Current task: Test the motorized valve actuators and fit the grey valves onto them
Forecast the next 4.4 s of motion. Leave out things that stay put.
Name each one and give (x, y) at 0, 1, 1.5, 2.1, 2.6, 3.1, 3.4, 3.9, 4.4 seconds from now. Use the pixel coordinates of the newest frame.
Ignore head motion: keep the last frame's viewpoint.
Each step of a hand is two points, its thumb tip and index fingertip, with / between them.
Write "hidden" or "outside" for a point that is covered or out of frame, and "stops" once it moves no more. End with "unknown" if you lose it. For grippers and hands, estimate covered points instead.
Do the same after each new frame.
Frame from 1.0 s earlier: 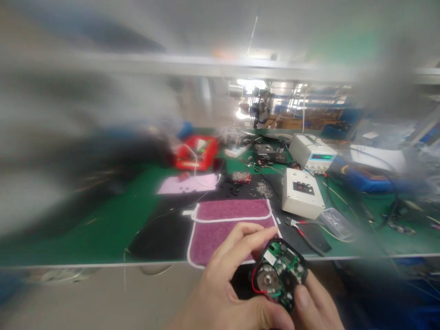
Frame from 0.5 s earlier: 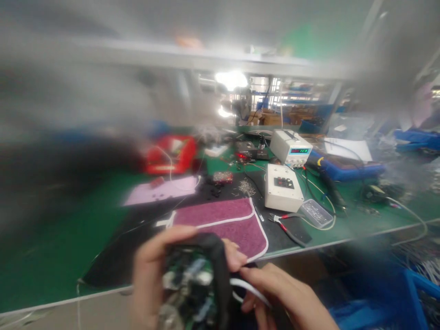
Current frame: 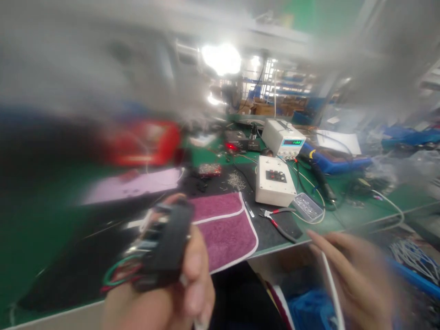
black valve actuator with white cable: hidden (246, 243) (246, 243) (243, 245) (248, 246) (246, 247) (249, 245) (249, 235) (280, 200)
right hand: (317, 251)/(313, 233) (301, 260)/(294, 254) (296, 257)/(290, 252) (293, 264)/(288, 253) (301, 266)/(295, 254) (294, 271)/(292, 263) (314, 300)/(291, 282) (297, 262)/(289, 253) (299, 170)/(301, 172)

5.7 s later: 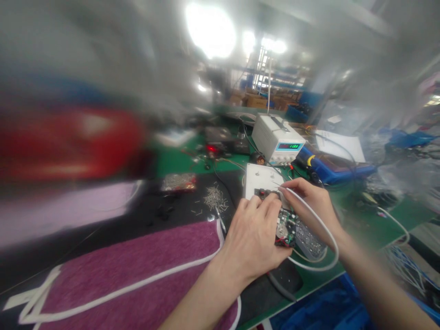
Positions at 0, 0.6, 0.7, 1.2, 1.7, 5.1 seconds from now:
black valve actuator with white cable: (285, 227) (280, 227) (281, 227) (277, 228) (274, 222) (142, 293)
left hand: (287, 241)/(282, 206) (284, 239)/(276, 207) (284, 239)/(276, 207) (282, 237)/(274, 207) (280, 235)/(271, 205) outside
right hand: (283, 191)/(283, 189) (278, 188)/(279, 188) (279, 189)/(278, 188) (274, 189)/(273, 186) (273, 185)/(273, 188) unknown

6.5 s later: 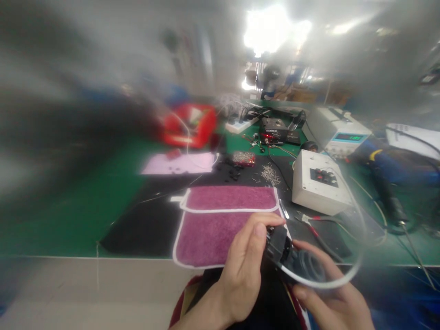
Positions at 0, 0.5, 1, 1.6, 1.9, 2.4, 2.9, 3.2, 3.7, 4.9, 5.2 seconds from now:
black valve actuator with white cable: (276, 246) (280, 246) (276, 243) (276, 247) (270, 245) (280, 226) (286, 227) (286, 228) (284, 229) (289, 232) (267, 228)
grey plastic valve: (307, 267) (306, 268) (305, 263) (302, 269) (298, 269) (299, 234) (304, 237) (304, 238) (303, 237) (301, 233) (293, 237)
left hand: (258, 225)/(282, 224) (263, 233)/(287, 231) (254, 225)/(282, 227) (255, 232)/(280, 230) (253, 220)/(279, 219) (263, 208)/(281, 211) (267, 212)/(285, 211) (269, 213)/(283, 212) (272, 217)/(283, 212) (277, 251)/(285, 212) (280, 238)/(263, 207)
right hand: (288, 283)/(291, 248) (283, 290)/(292, 251) (288, 281)/(293, 247) (282, 296)/(292, 250) (281, 289)/(291, 250) (303, 223)/(296, 223) (310, 222)/(301, 224) (308, 222)/(299, 223) (309, 222)/(299, 224) (306, 211)/(292, 217) (304, 222)/(286, 240)

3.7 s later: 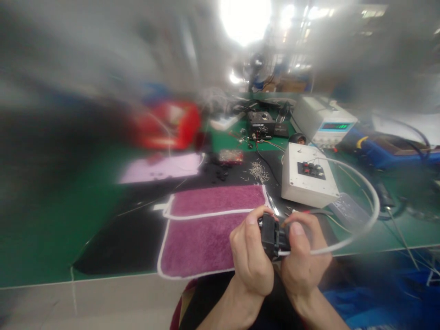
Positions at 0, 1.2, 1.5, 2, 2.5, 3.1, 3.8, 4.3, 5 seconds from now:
black valve actuator with white cable: (268, 235) (274, 238) (253, 232) (260, 244) (260, 243) (254, 227) (251, 223) stops
grey plastic valve: (291, 237) (291, 230) (282, 238) (278, 233) (269, 223) (259, 207) (254, 203) stops
left hand: (258, 220)/(271, 211) (268, 252)/(271, 213) (270, 239)/(252, 207) (268, 235)/(268, 223) (257, 226)/(261, 217) (252, 213)/(258, 210) (248, 210)/(256, 210) stops
right hand: (297, 221)/(287, 223) (294, 209)/(282, 214) (291, 223)/(276, 241) (287, 224)/(279, 222) (349, 223)/(345, 212) (352, 214)/(347, 210) (354, 209)/(351, 208) (345, 212)/(344, 212) (302, 237)/(298, 232)

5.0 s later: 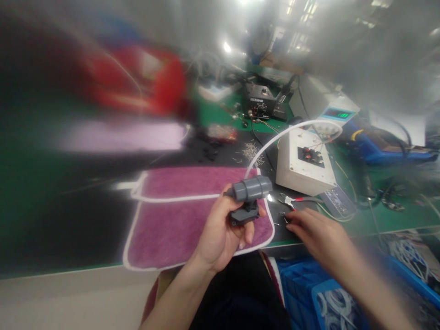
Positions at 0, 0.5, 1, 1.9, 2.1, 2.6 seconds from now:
grey plastic valve: (251, 189) (253, 189) (265, 197) (258, 192) (260, 193) (264, 197)
small silver screw: (287, 220) (286, 221) (262, 217) hidden hidden hidden
small silver screw: (278, 225) (278, 225) (278, 224) (278, 224) (280, 220) (264, 212)
left hand: (240, 196)/(248, 195) (242, 197)/(247, 194) (252, 203)/(249, 190) (246, 200)/(247, 193) (247, 200)/(247, 193) (252, 203)/(249, 191)
right hand: (291, 224)/(287, 219) (297, 229)/(295, 228) (267, 218)/(264, 219) (286, 229)/(281, 224) (286, 225)/(283, 222) (272, 220)/(265, 215)

